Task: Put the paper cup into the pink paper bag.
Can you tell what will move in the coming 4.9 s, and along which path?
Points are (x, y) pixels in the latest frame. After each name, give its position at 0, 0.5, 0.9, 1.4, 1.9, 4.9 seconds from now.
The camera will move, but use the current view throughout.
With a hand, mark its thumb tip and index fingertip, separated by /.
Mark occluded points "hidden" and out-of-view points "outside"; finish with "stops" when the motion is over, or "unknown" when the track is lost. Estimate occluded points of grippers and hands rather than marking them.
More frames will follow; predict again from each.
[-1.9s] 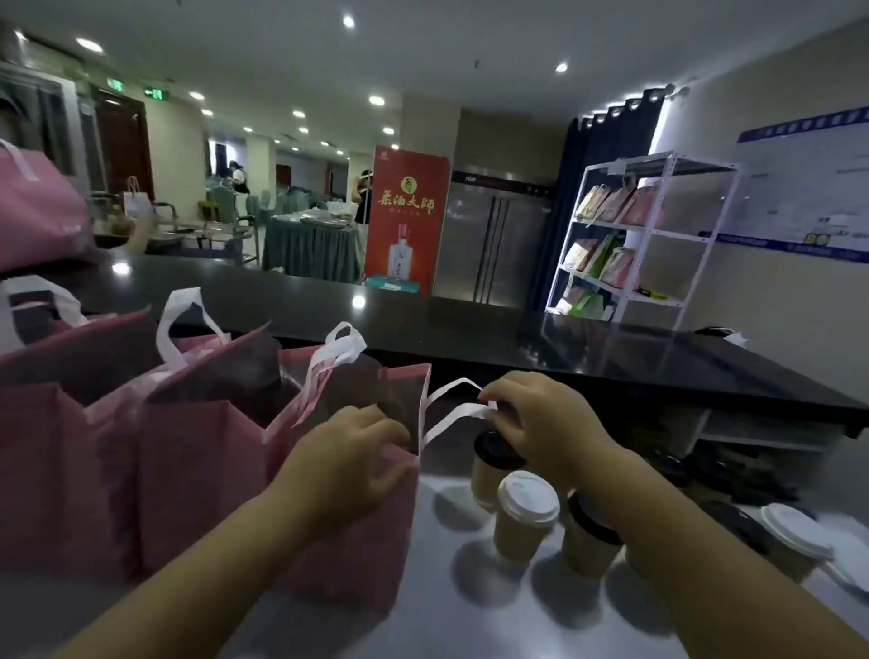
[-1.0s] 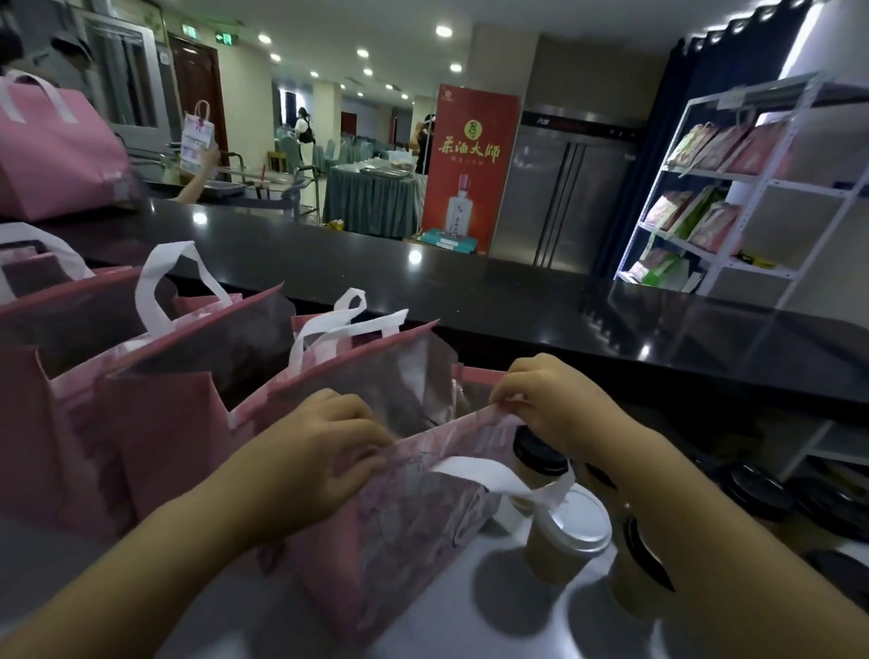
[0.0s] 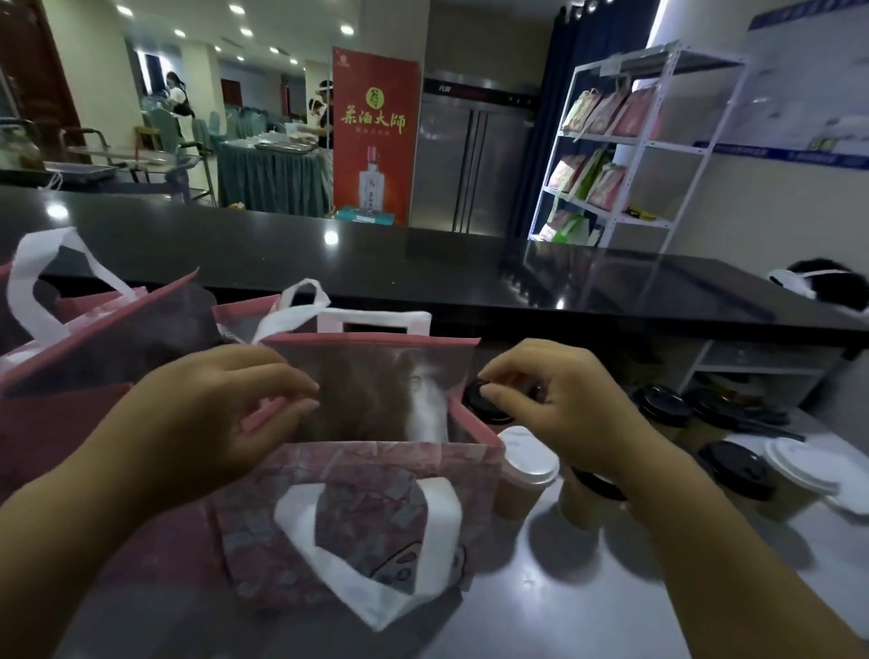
pink cat-print bag: (360, 476) (360, 476) (360, 476) (360, 476) (364, 478) (390, 429)
paper cup with white lid: (523, 472) (521, 471) (552, 365) (438, 299) (410, 424) (328, 478)
paper cup with black lid: (486, 405) (486, 405) (486, 405) (486, 405) hidden (492, 335)
left hand: (311, 411)/(317, 402) (410, 405)/(407, 394) (379, 405)/(379, 390) (291, 411)/(310, 393) (267, 433)/(290, 398) (406, 356)/(410, 342)
right hand: (483, 391)/(481, 382) (513, 476)/(510, 434) (532, 365)/(536, 313) (423, 299)/(408, 227) (411, 448)/(369, 394) (484, 346)/(477, 294)

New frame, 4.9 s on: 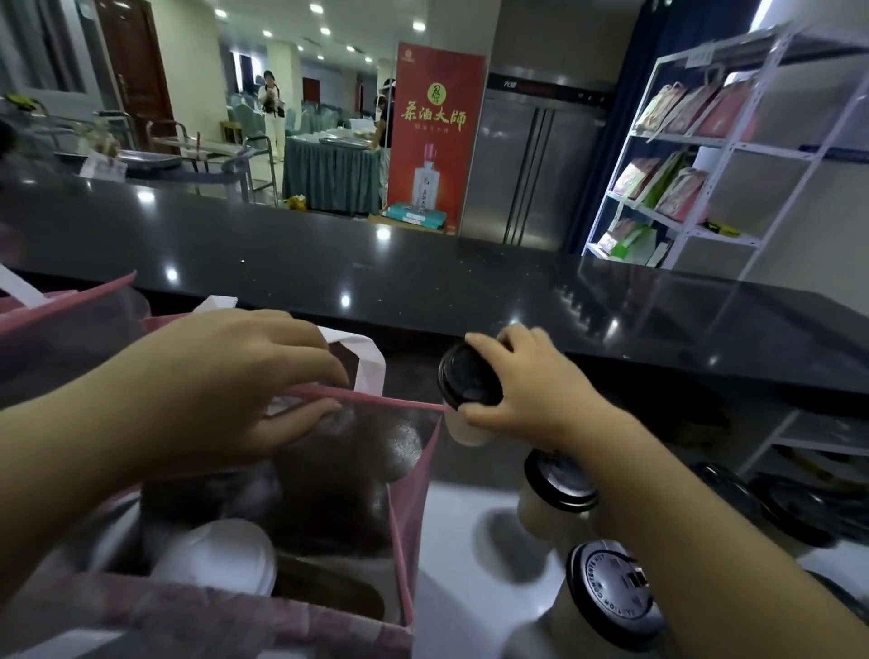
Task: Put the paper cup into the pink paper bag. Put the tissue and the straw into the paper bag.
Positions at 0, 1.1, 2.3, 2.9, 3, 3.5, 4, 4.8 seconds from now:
pink cat-print bag: (258, 543) (205, 632) (225, 641) (234, 639) (250, 623) (270, 573) (270, 573) hidden
paper cup with black lid: (470, 391) (253, 551) (289, 602) (293, 599) (284, 584) hidden hidden hidden
left hand: (313, 429)/(327, 407) (97, 644)/(209, 403) outside/(206, 416) (141, 627)/(194, 396) (154, 585)/(217, 387) (210, 581)/(256, 463) outside outside
right hand: (460, 404)/(464, 330) (265, 606)/(247, 454) (303, 603)/(266, 524) (321, 604)/(265, 538) (304, 584)/(255, 530) (356, 582)/(359, 493) outside outside

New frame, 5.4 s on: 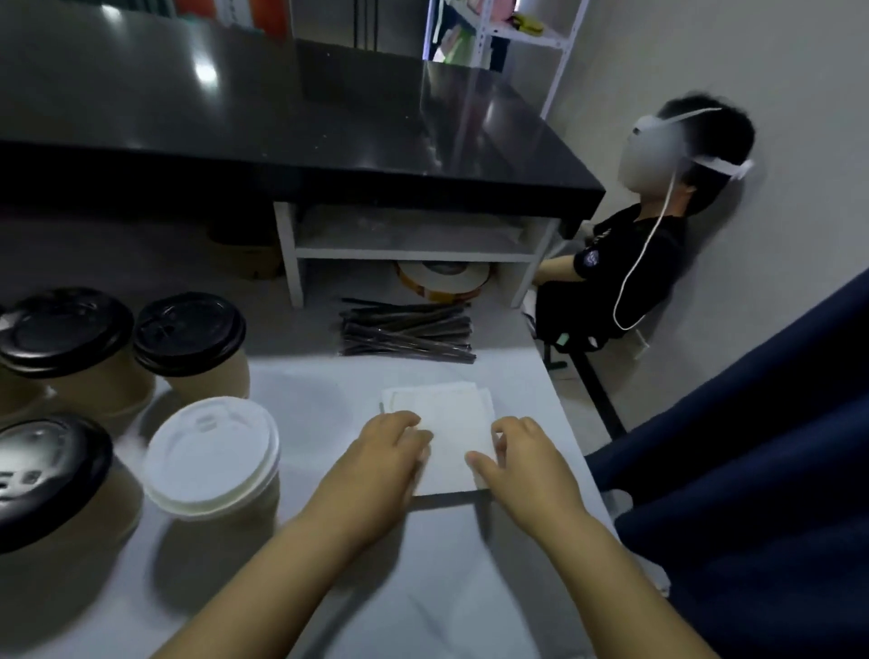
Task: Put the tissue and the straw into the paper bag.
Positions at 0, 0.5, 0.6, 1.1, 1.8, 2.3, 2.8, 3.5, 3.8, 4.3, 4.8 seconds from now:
white tissue: (441, 435) (442, 432) (445, 432) (457, 429) (446, 473) (447, 467) (437, 436) (426, 432) (414, 409) (21, 477) hidden
wrapped black straws: hidden hidden hidden hidden hidden (427, 348) (421, 340) (417, 324) (418, 299) (69, 265) hidden
left hand: (422, 454)/(428, 435) (425, 453)/(427, 436) (426, 453)/(427, 433) (424, 433)/(422, 412) (410, 431)/(421, 416) (419, 437)/(423, 432) (413, 399)/(413, 383) (403, 396)/(387, 353) (386, 381)/(396, 373) outside unknown
right hand: (469, 448)/(488, 432) (472, 420)/(475, 408) (475, 418)/(481, 413) (492, 407)/(498, 412) (481, 411)/(489, 402) (488, 407)/(501, 407) (460, 353)/(471, 363) (463, 339)/(465, 343) (477, 325)/(466, 320) (256, 300)/(240, 300) unknown

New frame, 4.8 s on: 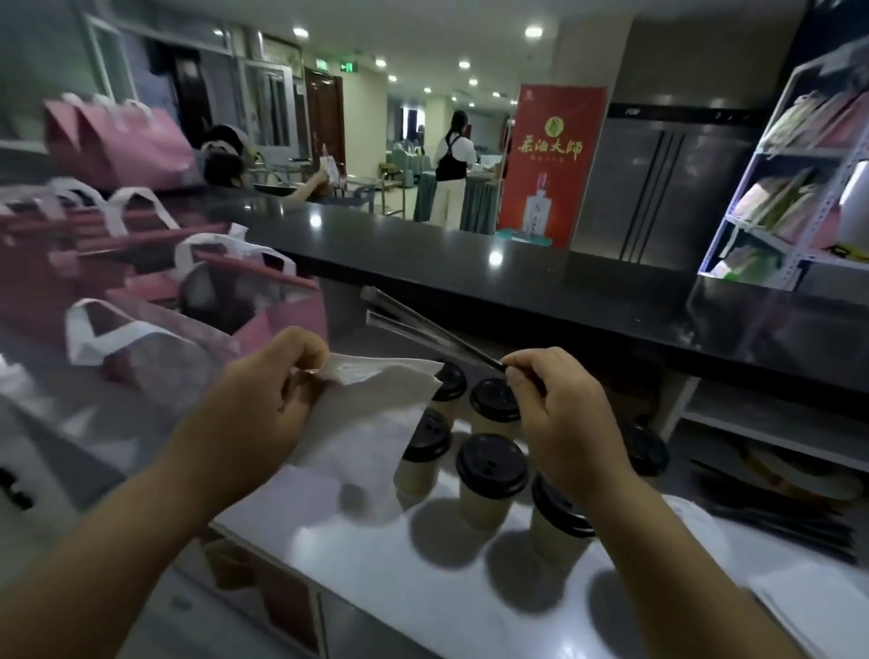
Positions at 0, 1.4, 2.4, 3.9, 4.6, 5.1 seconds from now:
pink cat-print bag: (210, 333) (210, 333) (215, 359) (266, 394) (257, 394) (257, 402)
white tissue: (367, 424) (189, 269) hidden hidden hidden hidden
left hand: (317, 375)/(326, 379) (176, 243)/(174, 239) (136, 300)/(185, 277) (209, 325)/(238, 310) (211, 320)/(204, 300) (206, 322)/(214, 317)
right hand: (510, 368)/(499, 365) (213, 277)/(221, 269) (184, 310)/(262, 300) (292, 345)/(280, 331) (301, 342)/(291, 327) (286, 346)/(286, 344)

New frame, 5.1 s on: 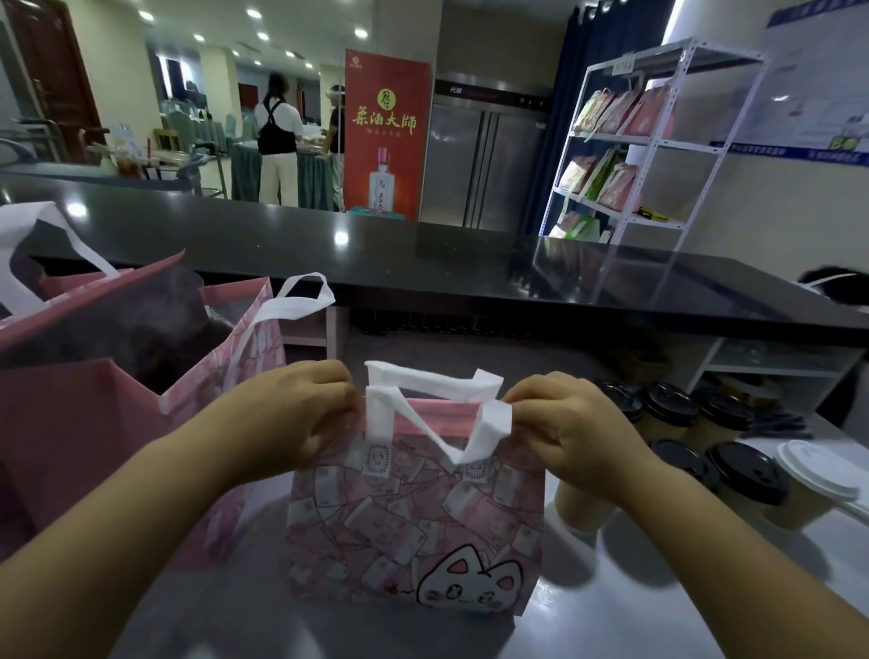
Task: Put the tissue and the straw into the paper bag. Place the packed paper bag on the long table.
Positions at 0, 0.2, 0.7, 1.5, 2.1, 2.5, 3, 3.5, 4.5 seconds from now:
pink cat-print bag: (415, 505) (415, 511) (413, 512) (417, 484) (456, 266) (471, 178) (420, 204) (394, 204) (61, 164)
left hand: (345, 424)/(357, 412) (377, 406)/(390, 384) (379, 426)/(387, 418) (331, 383)/(363, 377) (336, 150)/(371, 118) (396, 114)/(396, 109) (398, 211)/(398, 162) (366, 207)/(371, 165) outside/(27, 106)
right hand: (514, 424)/(502, 421) (478, 416)/(474, 405) (462, 424)/(462, 411) (524, 396)/(513, 393) (562, 163)/(553, 154) (535, 64)/(525, 70) (435, 155)/(440, 143) (422, 202)/(417, 173) (102, 167)/(71, 122)

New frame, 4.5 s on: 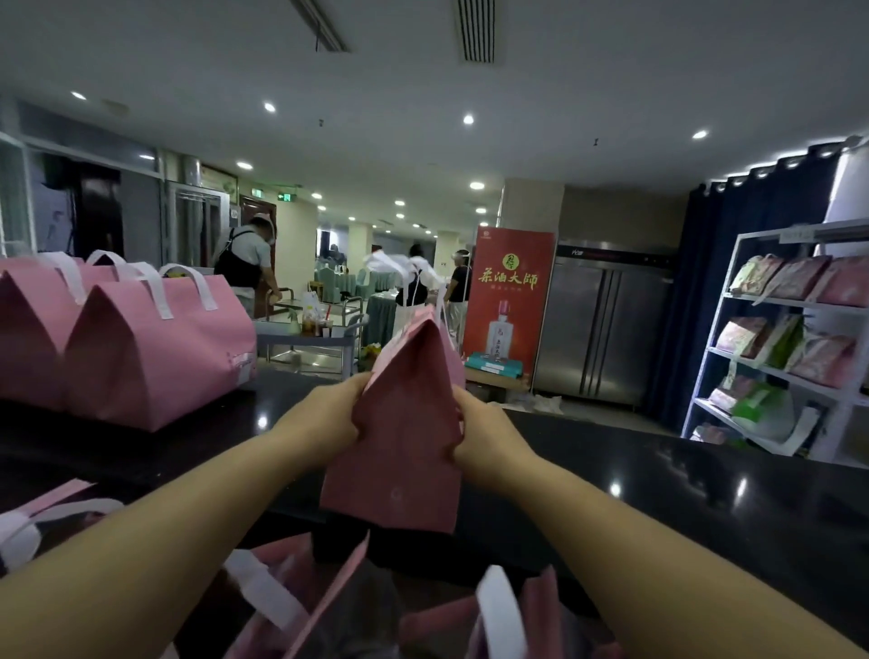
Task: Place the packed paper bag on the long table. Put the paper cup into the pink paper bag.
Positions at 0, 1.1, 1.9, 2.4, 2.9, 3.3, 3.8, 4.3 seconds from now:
pink cat-print bag: (401, 428) (356, 395) stops
pink cat-print bag: (401, 618) (401, 618) outside outside outside outside stops
left hand: (351, 423)/(384, 371) (384, 376)/(376, 360) outside outside outside outside unknown
right hand: (451, 441)/(425, 389) (478, 392)/(484, 382) outside outside outside outside outside outside

